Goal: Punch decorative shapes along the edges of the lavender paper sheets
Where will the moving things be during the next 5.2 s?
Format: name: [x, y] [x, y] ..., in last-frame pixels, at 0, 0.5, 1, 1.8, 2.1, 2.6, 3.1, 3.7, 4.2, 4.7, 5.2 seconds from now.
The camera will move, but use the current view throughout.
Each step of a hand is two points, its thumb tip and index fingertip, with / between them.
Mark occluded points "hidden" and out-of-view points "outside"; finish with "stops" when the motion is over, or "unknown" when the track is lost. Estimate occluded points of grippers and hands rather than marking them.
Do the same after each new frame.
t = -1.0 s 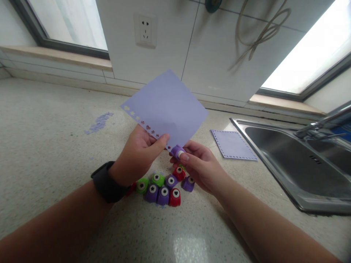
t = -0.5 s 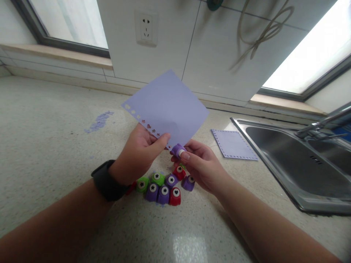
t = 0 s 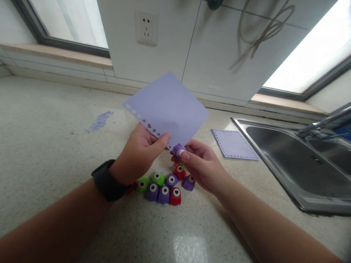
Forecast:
lavender paper sheet with one punched edge: [167, 111] [168, 113] [169, 116] [172, 107] [160, 108] [171, 108] [179, 114] [180, 123] [181, 122] [181, 123] [186, 119]
purple craft punch: [178, 151] [180, 153] [181, 154] [180, 152] [188, 144] [183, 148] [184, 150] stops
left hand: [174, 132]/[174, 121] [175, 133]/[175, 122] [177, 134]/[178, 123] [175, 133]/[176, 120] [168, 125]/[164, 115] [165, 124]/[163, 111] [164, 124]/[168, 116] [165, 127]/[169, 123] [163, 130]/[167, 130] [163, 130]/[166, 132] [165, 134]/[163, 142]
right hand: [179, 153]/[175, 147] [180, 154]/[177, 150] [180, 156]/[178, 152] [180, 152]/[181, 150] [190, 142]/[185, 142] [182, 144]/[181, 148] [182, 150]/[182, 155] [204, 129]/[198, 132] [198, 132]/[197, 131] [198, 132]/[197, 131] [204, 129]/[202, 128]

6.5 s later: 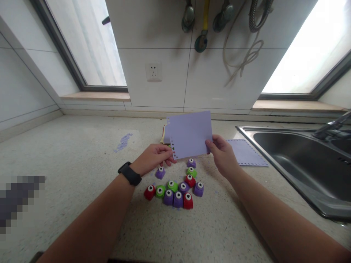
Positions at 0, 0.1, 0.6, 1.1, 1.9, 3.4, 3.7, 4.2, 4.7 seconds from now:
lavender paper sheet with one punched edge: [190, 134] [190, 135] [189, 136] [186, 137] [183, 134] [183, 136] [183, 135] [182, 136] [176, 133]
right hand: [206, 141]/[205, 140] [206, 141]/[205, 140] [206, 141]/[205, 140] [204, 142]/[202, 140] [201, 144]/[201, 142] [203, 144]/[202, 141] [203, 143]/[202, 140] [202, 145]/[201, 141] [196, 152]/[202, 155]

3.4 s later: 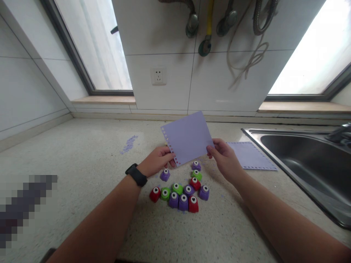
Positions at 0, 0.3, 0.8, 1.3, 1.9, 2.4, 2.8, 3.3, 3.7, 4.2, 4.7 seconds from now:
lavender paper sheet with one punched edge: [188, 138] [188, 138] [186, 139] [181, 136] [166, 128] [170, 129] [173, 130] [173, 129] [174, 129] stops
red craft punch: [195, 184] [195, 184] [195, 184] [195, 184] [194, 182] [198, 161] [195, 158] [194, 158] [193, 159] [192, 162] [191, 163]
left hand: [178, 156]/[177, 160] [177, 155]/[178, 159] [179, 156]/[177, 163] [176, 150]/[173, 158] [175, 144]/[173, 146] [179, 149]/[177, 150] [182, 153]/[180, 157] [182, 154]/[180, 162] [183, 156]/[182, 165] [184, 156]/[182, 162] [187, 159]/[184, 163]
right hand: [208, 146]/[207, 143] [208, 146]/[207, 143] [207, 147]/[206, 144] [201, 155]/[207, 158] [195, 183]/[203, 178] [197, 161]/[200, 161] [198, 157]/[200, 156] [197, 159]/[198, 155] [194, 162]/[192, 154] [193, 166]/[192, 157] [193, 166]/[190, 161]

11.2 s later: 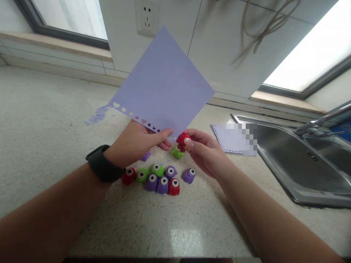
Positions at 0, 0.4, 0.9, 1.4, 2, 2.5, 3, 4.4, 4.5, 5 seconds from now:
left hand: [176, 131]/[171, 141] [176, 132]/[171, 140] [176, 133]/[171, 141] [177, 136]/[173, 141] [177, 135]/[175, 140] [177, 138]/[175, 141] stops

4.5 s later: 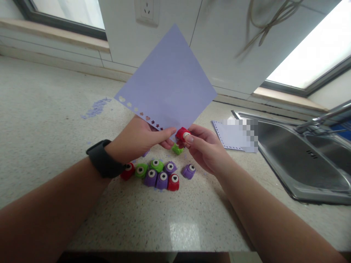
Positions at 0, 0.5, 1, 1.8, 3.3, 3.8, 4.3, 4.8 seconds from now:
lavender paper sheet with one punched edge: [169, 85] [169, 86] [169, 89] [171, 92] [171, 89] [172, 89] [174, 90] [175, 91]
left hand: [178, 134]/[175, 134] [179, 134]/[175, 137] [181, 134]/[178, 135] [184, 134]/[179, 137] [184, 133]/[178, 138] [185, 133]/[179, 138] [184, 135]/[179, 139] [185, 146]/[188, 130]

